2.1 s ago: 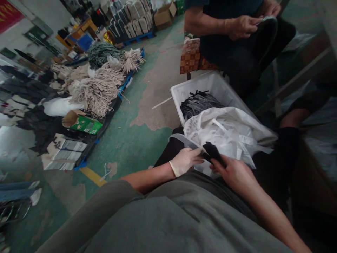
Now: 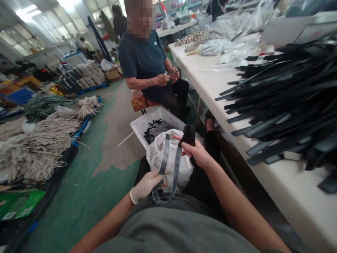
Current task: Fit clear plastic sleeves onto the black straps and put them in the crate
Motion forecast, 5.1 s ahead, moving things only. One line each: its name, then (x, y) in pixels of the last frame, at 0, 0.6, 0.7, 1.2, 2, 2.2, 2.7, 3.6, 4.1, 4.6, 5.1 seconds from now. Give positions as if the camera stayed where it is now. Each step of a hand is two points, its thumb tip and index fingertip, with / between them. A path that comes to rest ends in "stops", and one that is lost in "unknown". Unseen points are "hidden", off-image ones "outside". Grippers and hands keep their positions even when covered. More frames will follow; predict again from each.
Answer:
bunch of black straps: (189, 136) (186, 139) (174, 151) (208, 137) (226, 144) (221, 151) (213, 153) (175, 142) (169, 140) (174, 136) (173, 138)
black strap: (167, 201) (167, 198) (171, 182) (161, 193) hidden hidden hidden hidden hidden hidden hidden
clear plastic sleeve: (165, 202) (164, 199) (170, 186) (157, 197) hidden hidden hidden hidden hidden hidden hidden
left hand: (165, 175)/(169, 175) (170, 175)/(173, 169) (173, 167)/(176, 167) (160, 158)/(164, 164) (179, 160)/(181, 154) (187, 162)/(194, 159) (175, 157)/(177, 157) (158, 184)/(162, 183) (170, 157)/(166, 152) (171, 167)/(169, 165) (170, 152)/(169, 151)
right hand: (181, 143)/(175, 138) (177, 149)/(172, 150) (169, 159)/(167, 161) (195, 140)/(192, 138) (210, 147)/(203, 146) (207, 155)/(201, 154) (202, 159)/(196, 160) (165, 151)/(170, 152) (160, 150)/(162, 150) (165, 144)/(167, 145) (166, 145)/(168, 145)

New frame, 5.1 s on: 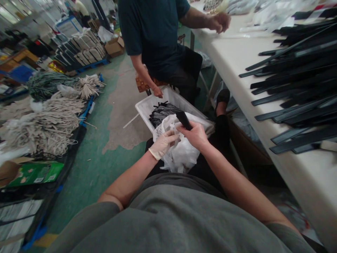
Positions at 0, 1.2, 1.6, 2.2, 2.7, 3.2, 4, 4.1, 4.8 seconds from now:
bunch of black straps: (184, 121) (183, 123) (189, 120) (183, 132) (187, 130) (185, 130) (182, 134) (180, 136) (176, 156)
clear plastic sleeve: hidden (178, 163) (167, 160) (183, 167) (178, 167) (181, 159) (150, 135) (119, 128) (141, 152)
left hand: (181, 135)/(179, 134) (182, 149)/(178, 148) (179, 144)/(178, 149) (183, 146)/(183, 149) (184, 159)/(182, 156) (183, 175)/(186, 174) (124, 131)/(126, 133) (66, 114)/(73, 114) (153, 145)/(156, 148)
right hand: (177, 128)/(178, 128) (180, 128)/(181, 129) (182, 127)/(184, 130) (178, 141)/(179, 141) (180, 138)/(182, 140) (178, 139)/(182, 143) (178, 139)/(176, 142) (180, 139)/(176, 145) (174, 164)/(176, 166)

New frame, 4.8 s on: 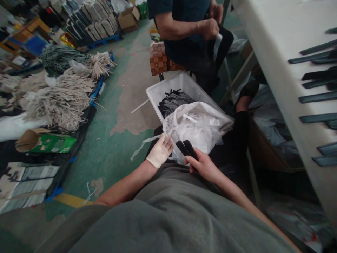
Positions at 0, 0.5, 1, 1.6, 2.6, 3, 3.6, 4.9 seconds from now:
bunch of black straps: (189, 150) (185, 148) (183, 149) (183, 144) (182, 153) (186, 149) (183, 150) (199, 153)
clear plastic sleeve: (151, 140) (159, 136) (161, 133) (163, 136) (148, 127) (149, 133) (150, 129) (141, 130)
black strap: (181, 148) (178, 146) (175, 147) (176, 146) (170, 144) (171, 145) (169, 143) (173, 149)
left hand: (164, 135)/(167, 137) (170, 135)/(171, 137) (170, 136)/(171, 139) (176, 144)/(174, 143) (161, 135)/(161, 139) (163, 137)/(161, 142) (160, 135)/(161, 141) (149, 130)/(151, 135)
right hand: (185, 157)/(187, 159) (180, 154)/(183, 155) (178, 157)/(181, 156) (178, 153)/(180, 152) (182, 157)/(182, 152) (178, 156)/(182, 151) (179, 154)/(173, 146) (193, 160)/(190, 167)

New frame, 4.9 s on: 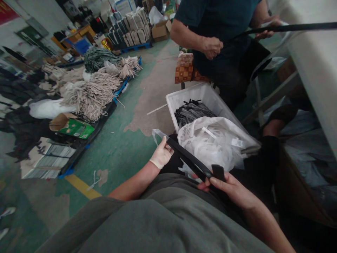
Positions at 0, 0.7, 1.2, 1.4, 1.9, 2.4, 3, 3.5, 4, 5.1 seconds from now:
bunch of black straps: (218, 174) (196, 165) (194, 162) (204, 172) (202, 166) (244, 161) (210, 167) (206, 172) (280, 175) (220, 148)
clear plastic sleeve: (157, 134) (168, 143) (170, 145) (169, 144) (174, 144) (176, 145) (179, 148) (180, 151) (183, 172) (220, 183)
black strap: (187, 162) (187, 162) (187, 164) (189, 162) (192, 161) (194, 157) (189, 155) (190, 159) (183, 172) (221, 187)
left hand: (166, 136)/(166, 142) (183, 154)/(181, 157) (187, 156)/(183, 157) (183, 151)/(177, 155) (191, 157)/(187, 159) (190, 153)/(183, 155) (196, 160)/(198, 161) (196, 169)/(202, 170) (160, 127)/(164, 124) (220, 139)/(224, 142)
right hand: (210, 179)/(205, 186) (193, 170)/(196, 177) (194, 168)/(194, 173) (197, 174)/(200, 180) (202, 173)/(203, 179) (223, 160)/(218, 168) (201, 173)/(197, 165) (206, 173)/(197, 170) (251, 172)/(239, 172) (211, 154)/(218, 162)

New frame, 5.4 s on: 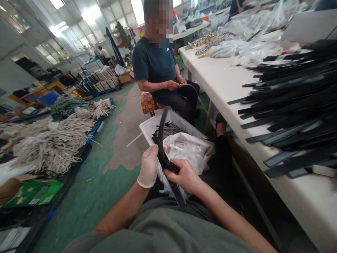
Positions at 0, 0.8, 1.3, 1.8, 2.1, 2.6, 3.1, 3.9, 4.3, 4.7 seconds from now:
bunch of black straps: (168, 163) (235, 149) (224, 141) (209, 168) (189, 155) (200, 149) (190, 154) (188, 144) (188, 144) (184, 155)
clear plastic sleeve: (176, 192) (172, 147) hidden hidden hidden hidden hidden hidden hidden hidden
black strap: (177, 195) (164, 145) hidden hidden hidden hidden hidden hidden hidden hidden
clear plastic sleeve: hidden hidden hidden hidden (168, 134) (188, 124) hidden hidden hidden hidden
clear plastic sleeve: hidden hidden hidden hidden hidden hidden hidden hidden (176, 184) (142, 142)
white bag of plastic sleeves: (184, 158) (184, 158) (184, 158) (179, 162) (177, 164) (177, 164) (179, 161) (175, 162) stops
left hand: (158, 145)/(164, 147) (132, 120)/(131, 121) (155, 133)/(156, 133) (160, 159)/(162, 162) (167, 155)/(171, 151) (180, 142)/(184, 142) (165, 135)/(176, 146) (181, 174)/(181, 177) (181, 179)/(182, 184) (120, 141)/(124, 142)
right hand: (166, 171)/(171, 176) (215, 149)/(214, 145) (212, 143)/(211, 142) (198, 172)/(194, 174) (178, 161)/(176, 158) (184, 157)/(181, 153) (176, 158)/(176, 162) (180, 150)/(181, 153) (179, 149)/(179, 152) (178, 157)/(174, 158)

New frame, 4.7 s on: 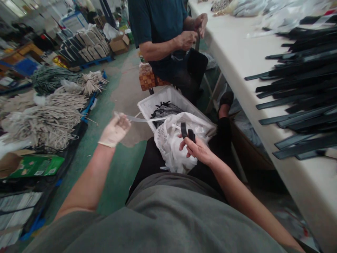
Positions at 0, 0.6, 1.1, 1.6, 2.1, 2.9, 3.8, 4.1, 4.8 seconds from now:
bunch of black straps: (190, 136) (194, 166) (186, 176) (184, 172) (179, 162) (178, 158) (173, 153) (180, 158) (185, 150)
clear plastic sleeve: (143, 120) (136, 156) (139, 146) (137, 146) (140, 148) (143, 147) (147, 150) (145, 146) (151, 149)
black strap: hidden (168, 150) (161, 162) (161, 160) (162, 159) (162, 155) (161, 152) (165, 155) (165, 154)
left hand: (118, 119)/(123, 120) (147, 146)/(150, 148) (140, 144)/(144, 145) (140, 144)/(143, 145) (149, 149)/(151, 151) (151, 147)/(155, 148) (162, 151)/(166, 153) (155, 147)/(159, 148) (160, 151)/(166, 152)
right hand: (183, 138)/(178, 138) (184, 168)/(178, 165) (179, 179)/(170, 173) (176, 174)/(175, 177) (168, 163)/(176, 171) (170, 159)/(175, 164) (172, 157)/(175, 160) (171, 158)/(178, 166) (174, 151)/(170, 151)

